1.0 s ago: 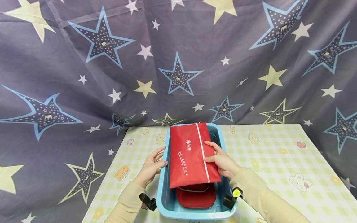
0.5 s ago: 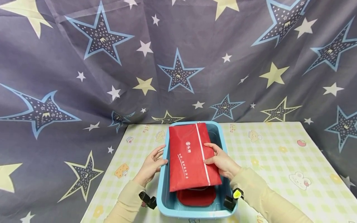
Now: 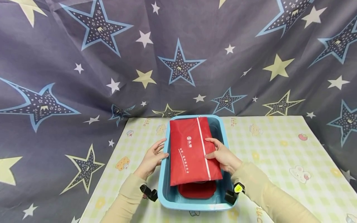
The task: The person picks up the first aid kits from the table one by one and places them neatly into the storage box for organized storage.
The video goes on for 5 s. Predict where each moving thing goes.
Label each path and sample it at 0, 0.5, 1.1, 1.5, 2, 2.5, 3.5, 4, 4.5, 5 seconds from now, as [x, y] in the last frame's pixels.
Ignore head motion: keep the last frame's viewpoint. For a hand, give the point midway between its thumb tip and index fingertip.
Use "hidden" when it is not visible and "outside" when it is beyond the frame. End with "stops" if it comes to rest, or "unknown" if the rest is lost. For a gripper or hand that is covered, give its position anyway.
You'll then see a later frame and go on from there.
red zippered first aid pouch: [193, 151] [193, 152] [194, 153] [197, 158] [194, 153] [195, 155] [194, 159] [192, 160] stops
right hand: [200, 146] [200, 147] [200, 149] [200, 149] [200, 146] [198, 147] [198, 146] [202, 142] [206, 139] [216, 139]

